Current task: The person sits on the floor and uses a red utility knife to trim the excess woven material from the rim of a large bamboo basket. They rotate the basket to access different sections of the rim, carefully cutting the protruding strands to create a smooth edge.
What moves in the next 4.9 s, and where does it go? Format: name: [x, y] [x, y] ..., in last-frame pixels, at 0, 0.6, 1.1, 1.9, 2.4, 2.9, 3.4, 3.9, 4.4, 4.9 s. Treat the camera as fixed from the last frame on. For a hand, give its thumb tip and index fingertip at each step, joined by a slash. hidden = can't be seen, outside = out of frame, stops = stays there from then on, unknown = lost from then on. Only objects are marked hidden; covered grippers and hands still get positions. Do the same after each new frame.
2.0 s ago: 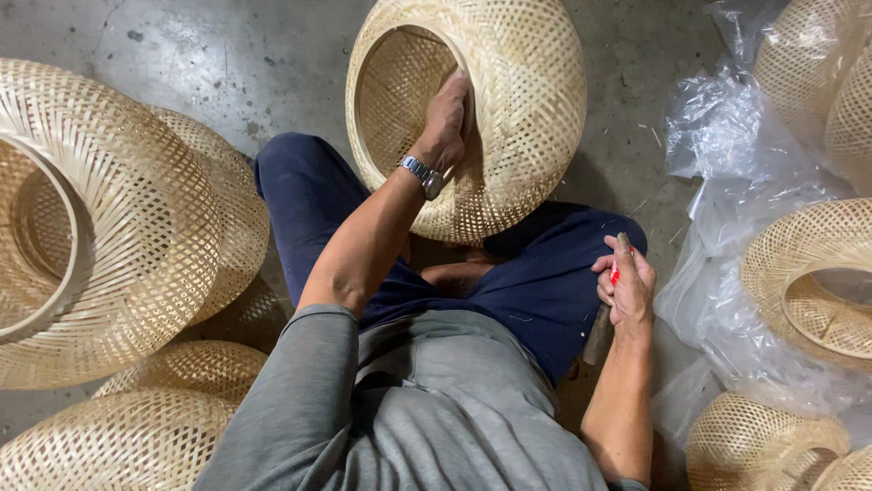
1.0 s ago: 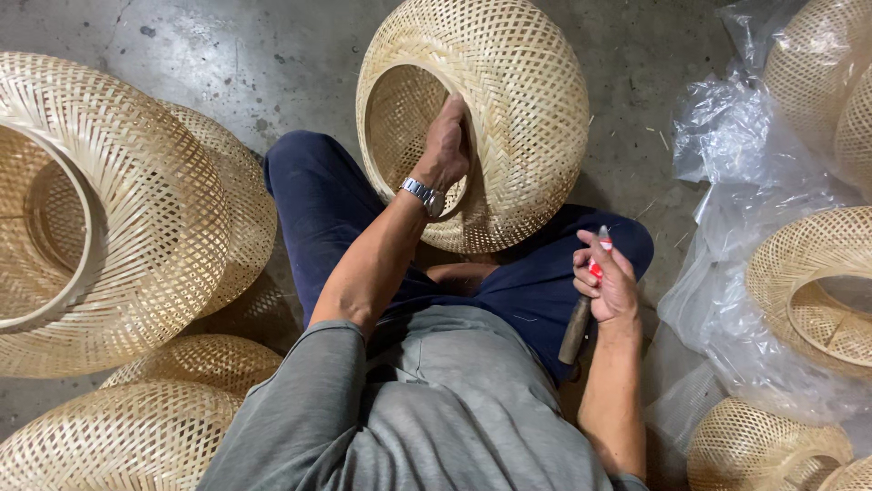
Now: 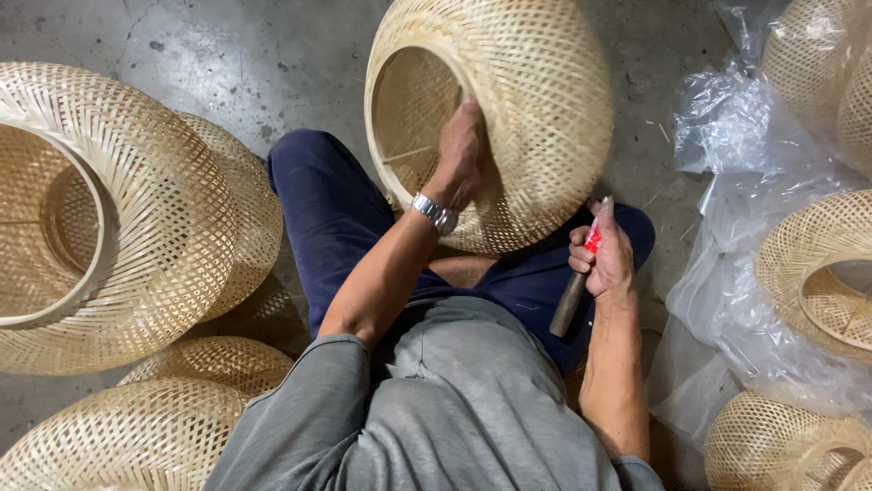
round woven bamboo basket: [488, 116] [448, 73] [442, 84] [492, 107] [501, 119] [486, 63] [609, 4] [496, 119] [521, 133] [518, 132]
knife with red tape and dark handle: [583, 267] [561, 276] [578, 283] [624, 173] [600, 184] [572, 239] [539, 244] [746, 200] hidden hidden
left hand: [474, 101]/[490, 105] [423, 28]/[459, 50] [418, 51]/[454, 47] [468, 92]/[481, 103] [474, 118]/[488, 113] [469, 123]/[475, 107] [489, 156]/[481, 134] [462, 270]/[434, 233] [473, 304]/[451, 255] [472, 313]/[445, 264]
right hand: [612, 208]/[589, 212] [588, 221]/[554, 219] [605, 231]/[572, 227] [562, 185]/[577, 135] [541, 198]/[552, 152] [600, 176]/[582, 194] [590, 183]/[557, 174] [799, 137]/[730, 119] [755, 118]/[762, 47] [744, 97]/[725, 62]

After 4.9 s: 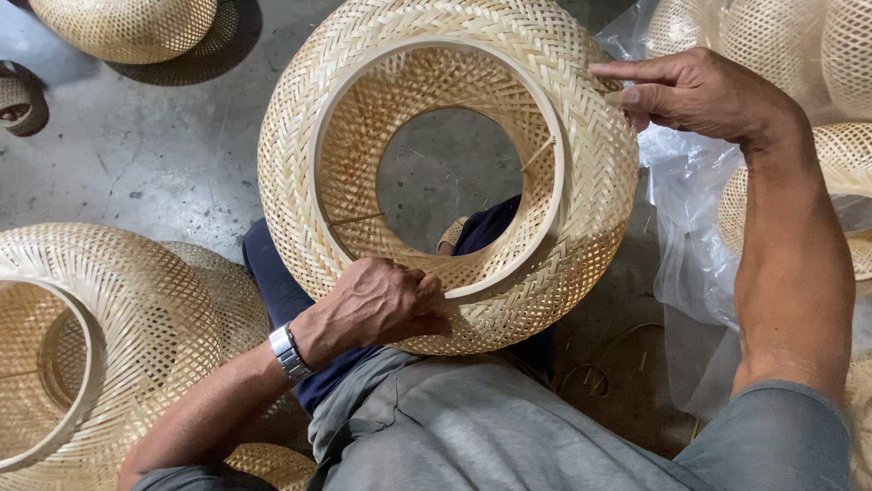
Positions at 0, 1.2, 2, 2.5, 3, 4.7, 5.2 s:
round woven bamboo basket: [448, 169] [439, 158] [403, 75] [398, 77] [438, 94] [421, 81] [421, 85]
knife with red tape and dark handle: hidden [661, 199] [500, 272] [552, 234] [633, 177] [593, 174] [539, 246]
left hand: [448, 333]/[417, 295] [443, 300]/[408, 280] [196, 122]/[260, 82] [113, 195]/[199, 127] [202, 178]/[253, 140] outside/[431, 10] [347, 27]/[421, 37]
right hand: [624, 99]/[604, 78] [630, 132]/[631, 162] [507, 161]/[493, 173] [599, 133]/[573, 109] [657, 131]/[644, 139] [558, 134]/[563, 109] [536, 195]/[515, 205]

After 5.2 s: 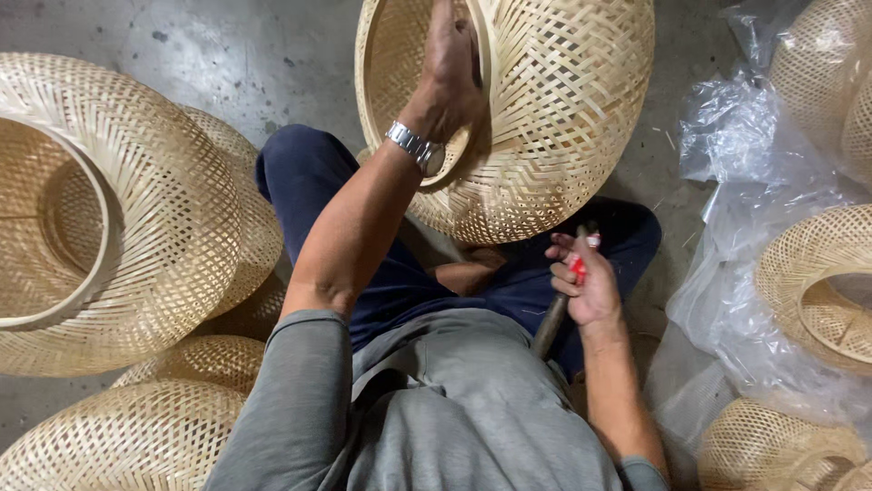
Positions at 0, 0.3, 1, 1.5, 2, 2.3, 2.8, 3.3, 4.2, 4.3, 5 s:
round woven bamboo basket: [504, 79] [477, 83] [499, 140] [539, 195] [541, 196] [538, 198] [533, 200] [529, 197] [521, 193] stops
knife with red tape and dark handle: [568, 289] [578, 278] [651, 210] [703, 287] [681, 273] [675, 267] [677, 276] [662, 269] [668, 262] [670, 263] [670, 280]
left hand: outside/[523, 19] [437, 11]/[510, 37] [490, 92]/[540, 111] [541, 160]/[547, 212] [568, 181]/[618, 252] [565, 184]/[619, 254] [560, 187]/[603, 248] [553, 186]/[610, 245] [546, 188]/[597, 245] [547, 190]/[597, 249] [551, 205]/[601, 261]
right hand: [584, 235]/[557, 237] [596, 234]/[577, 235] [599, 189]/[635, 138] [658, 256]/[655, 230] [608, 283]/[623, 259] [590, 282]/[631, 264] [622, 269]/[629, 257] [579, 284]/[612, 262] [610, 269]/[587, 258] [610, 269]/[581, 256] [613, 300]/[592, 269]

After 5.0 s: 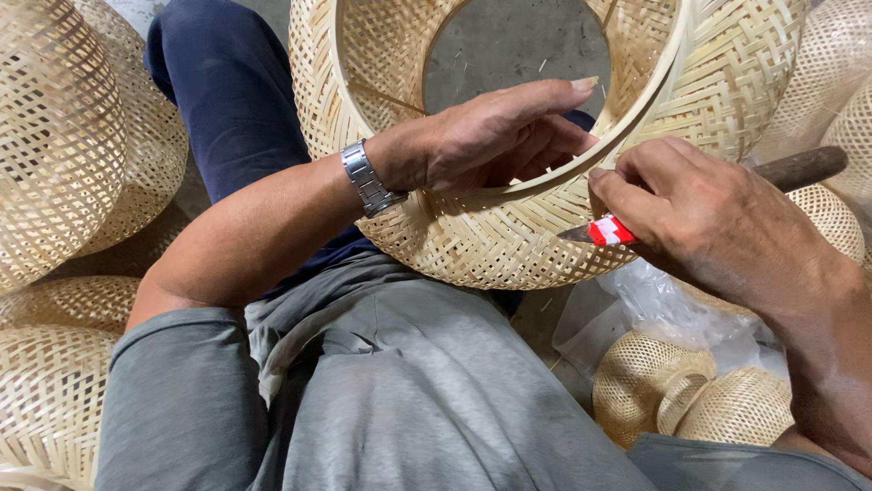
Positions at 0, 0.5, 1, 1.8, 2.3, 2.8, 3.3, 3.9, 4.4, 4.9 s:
knife with red tape and dark handle: [698, 199] [691, 200] [689, 200] [686, 201] [708, 193] [703, 207] [730, 197] [722, 214] [711, 212] [727, 211]
left hand: [591, 86]/[614, 177] [597, 83]/[613, 178] [596, 82]/[610, 180] [593, 79]/[611, 165] [589, 81]/[608, 163] [587, 71]/[610, 166] [586, 79]/[605, 157] [565, 63]/[596, 151] [555, 71]/[583, 134] [573, 135]/[538, 154]
right hand: [621, 223]/[604, 185] [622, 235]/[602, 186] [619, 223]/[604, 181] [604, 232]/[594, 183] [609, 217]/[599, 176] [622, 247]/[589, 176] [607, 236]/[590, 177] [614, 253]/[596, 176] [605, 194]/[609, 137] [720, 157]/[732, 138]

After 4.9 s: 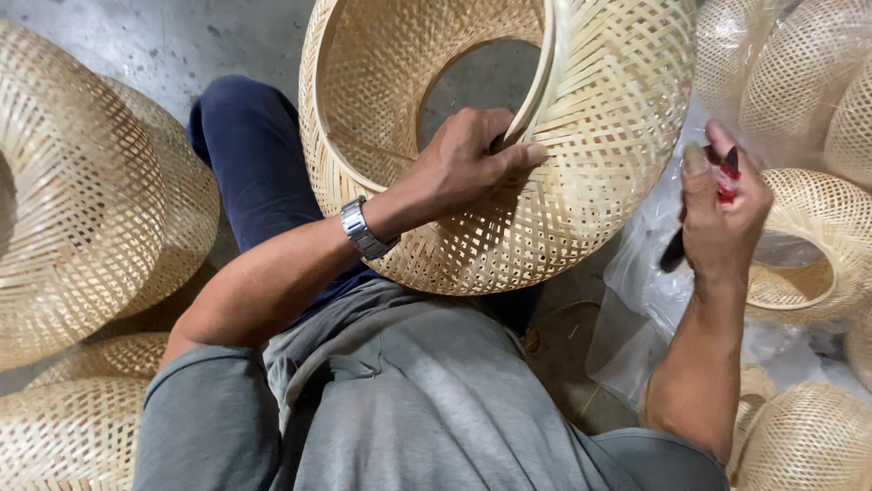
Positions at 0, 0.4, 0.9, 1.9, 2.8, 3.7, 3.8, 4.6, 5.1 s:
round woven bamboo basket: [496, 101] [539, 90] [478, 91] [532, 44] [520, 40] [501, 67] [500, 84] [503, 80] [514, 90]
knife with red tape and dark handle: [708, 207] [617, 246] [593, 233] [491, 270] [465, 265] [596, 242] [672, 226] [739, 188] [769, 192]
left hand: [541, 150]/[513, 170] [535, 177]/[488, 176] outside/[480, 16] outside [569, 81]/outside [513, 40]/outside [516, 46]/[530, 4] [551, 79]/[564, 27] [580, 120]/[570, 35]
right hand: [692, 157]/[704, 138] [740, 141]/[658, 117] [602, 202]/[573, 185] [539, 187]/[518, 210] [500, 202]/[490, 217] [649, 200]/[613, 183] [732, 179]/[681, 158] [585, 161]/[603, 79] [625, 123]/[624, 83]

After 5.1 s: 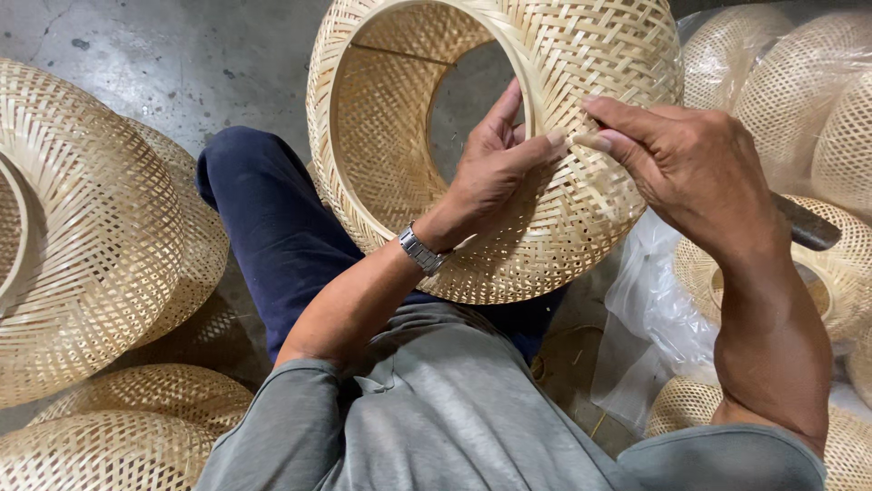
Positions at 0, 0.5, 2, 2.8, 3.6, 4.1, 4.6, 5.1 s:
round woven bamboo basket: [495, 120] [500, 123] [483, 122] [441, 90] [462, 106] [466, 104] [462, 56] hidden
knife with red tape and dark handle: [729, 191] [735, 165] [681, 175] [647, 165] outside outside [715, 91] hidden
left hand: [554, 141]/[541, 68] [565, 147]/[551, 75] [542, 145]/[520, 65] [487, 224]/[491, 151] [501, 243]/[513, 224] [380, 89]/[413, 74] outside unknown
right hand: [590, 141]/[587, 106] [609, 174]/[605, 98] [625, 130]/[637, 94] [675, 104]/[633, 83] [620, 10]/outside [563, 7]/outside [640, 52]/outside [674, 76]/[690, 45]

